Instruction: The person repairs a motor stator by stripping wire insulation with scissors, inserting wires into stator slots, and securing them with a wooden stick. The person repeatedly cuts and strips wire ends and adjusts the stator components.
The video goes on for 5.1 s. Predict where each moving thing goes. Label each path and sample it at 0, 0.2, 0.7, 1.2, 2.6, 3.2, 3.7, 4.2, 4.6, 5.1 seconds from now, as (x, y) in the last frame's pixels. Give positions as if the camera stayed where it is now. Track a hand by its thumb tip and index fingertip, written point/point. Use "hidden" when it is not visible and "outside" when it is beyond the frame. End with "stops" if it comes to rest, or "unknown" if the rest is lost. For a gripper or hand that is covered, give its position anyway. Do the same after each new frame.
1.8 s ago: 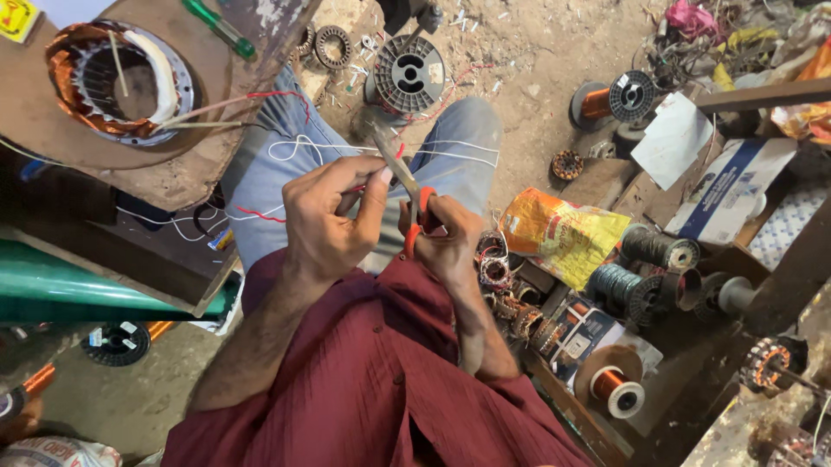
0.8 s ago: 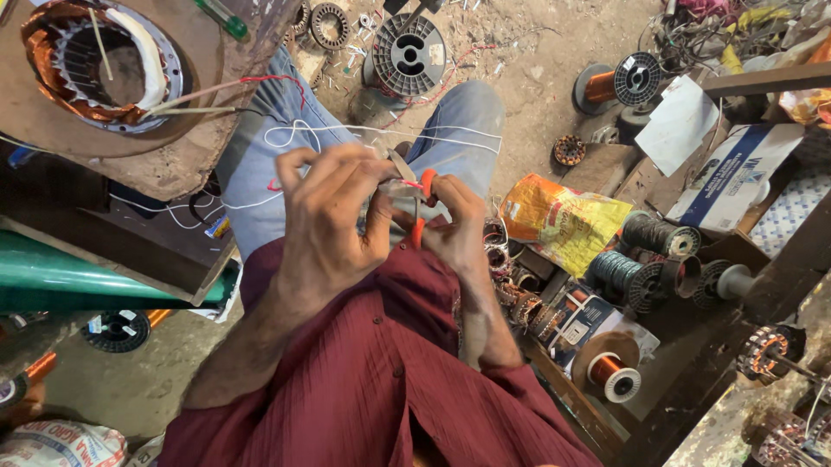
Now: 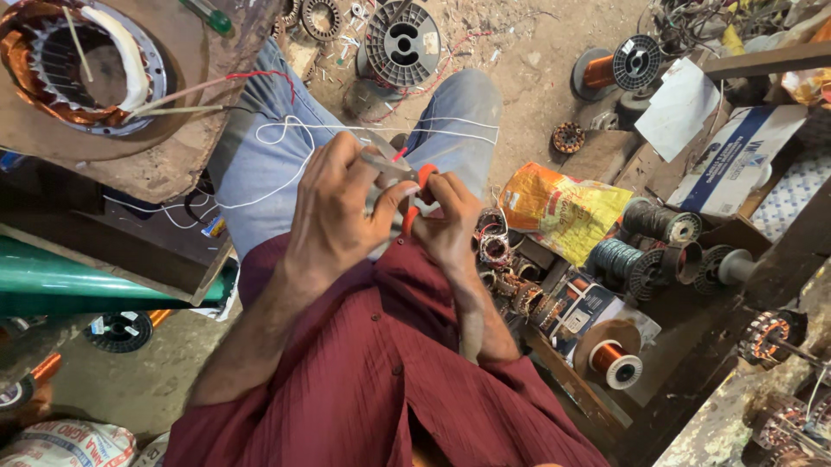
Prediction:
orange-handled scissors: (410, 179) (405, 182) (402, 199) (425, 231) (436, 248) stops
red lead wire: (364, 182) (373, 187) (358, 207) hidden hidden (422, 216) (318, 194) (203, 168) (102, 146) (38, 174)
copper-wound motor stator: (84, 66) (84, 66) (84, 66) (84, 66) (84, 66) (84, 66) (84, 66) (84, 66) (84, 66) (93, 46)
left hand: (411, 186)/(388, 165) (410, 185)/(388, 174) (376, 194)/(360, 200) (396, 189)/(386, 186) (461, 229)/(464, 217) (437, 225)/(427, 197) (283, 196)/(281, 176) (166, 165)/(176, 155) (147, 133)/(98, 117) (168, 118)/(10, 59)
right hand: (404, 197)/(423, 184) (398, 197)/(413, 184) (385, 200)/(394, 198) (422, 258)/(424, 237) (484, 238)/(483, 221) (451, 210)/(462, 213) (218, 29)/(208, 5) (340, 66)/(305, 52) (285, 98)/(261, 52) (221, 104)/(200, 79)

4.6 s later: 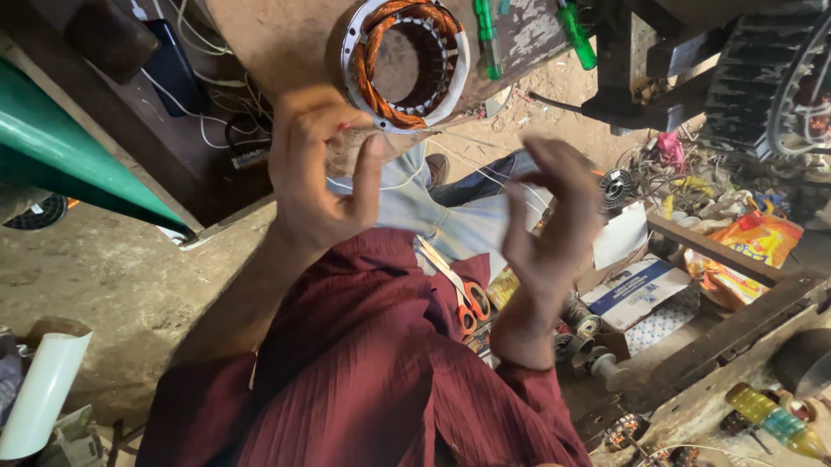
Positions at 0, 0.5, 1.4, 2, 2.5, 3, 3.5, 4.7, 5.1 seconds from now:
red lead wire: (338, 128) (256, 118) (217, 120) (221, 50) (264, 51) (340, 76) (332, 58) (327, 59) (330, 47)
copper-wound motor stator: (405, 62) (416, 57) (388, 37) (388, 25) (408, 42) (434, 51) (428, 35) (422, 39) (428, 29)
left hand: (380, 136)/(364, 110) (395, 127)/(343, 24) (399, 131)/(411, 105) (417, 129)/(430, 101) (423, 147)/(436, 114) (431, 130)/(447, 115) (418, 123)/(429, 110) (413, 129)/(433, 110) (421, 128)/(440, 111)
right hand: (516, 183)/(545, 154) (457, 151)/(469, 131) (447, 129)/(461, 109) (460, 103)/(474, 83) (443, 157)/(445, 140) (455, 154)/(466, 134) (453, 154)/(468, 128) (458, 149)/(471, 127) (459, 145)/(471, 131)

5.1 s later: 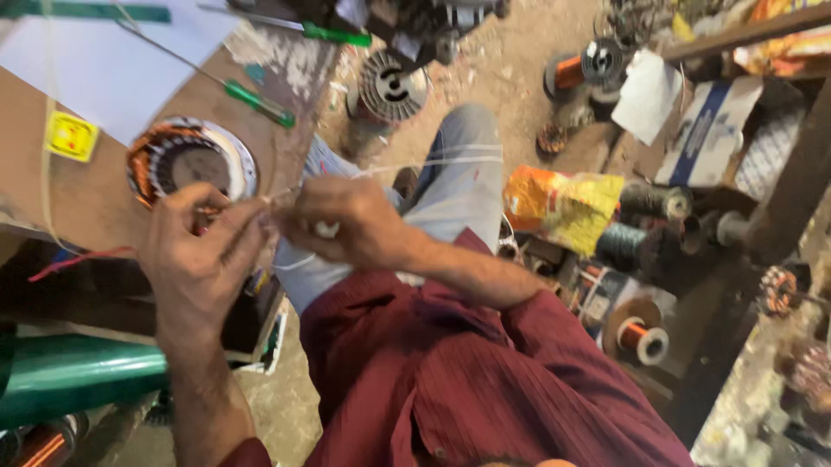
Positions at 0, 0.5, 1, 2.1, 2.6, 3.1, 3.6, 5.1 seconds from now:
red lead wire: (131, 252) (137, 258) (141, 258) (141, 262) (139, 261) (138, 266) (214, 311) hidden
copper-wound motor stator: (192, 169) (198, 177) (202, 177) (199, 182) (196, 180) (190, 179) (164, 177) (129, 193)
left hand: (263, 223)/(256, 205) (262, 222)/(255, 206) (268, 225)/(264, 207) (265, 226)/(260, 213) (264, 224)/(259, 211) (261, 224)/(257, 210) (239, 276)/(190, 286) (206, 276)/(206, 280)
right hand: (283, 218)/(275, 205) (291, 227)/(273, 216) (289, 216)/(279, 202) (290, 237)/(285, 224) (291, 227)/(285, 219) (322, 173)/(294, 141) (251, 264)/(218, 239) (230, 265)/(229, 234)

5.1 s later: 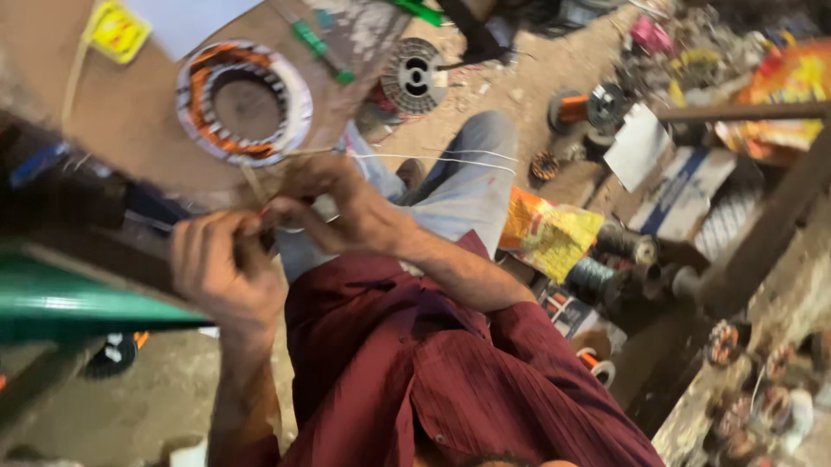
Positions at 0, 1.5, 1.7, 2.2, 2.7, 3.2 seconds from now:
red lead wire: hidden (146, 262) (123, 274) (109, 269) hidden hidden
copper-wound motor stator: (244, 102) (212, 131) (206, 132) (219, 127) (265, 97) (265, 97)
left hand: (249, 212)/(247, 216) (155, 253)/(139, 263) (173, 246)/(154, 243) (211, 221)/(203, 219) (232, 212)/(232, 214) (236, 239)/(229, 233)
right hand: (278, 208)/(298, 178) (267, 187)/(256, 184) (265, 196)/(250, 188) (268, 192)/(255, 184) (282, 185)/(260, 165) (272, 186)/(243, 183)

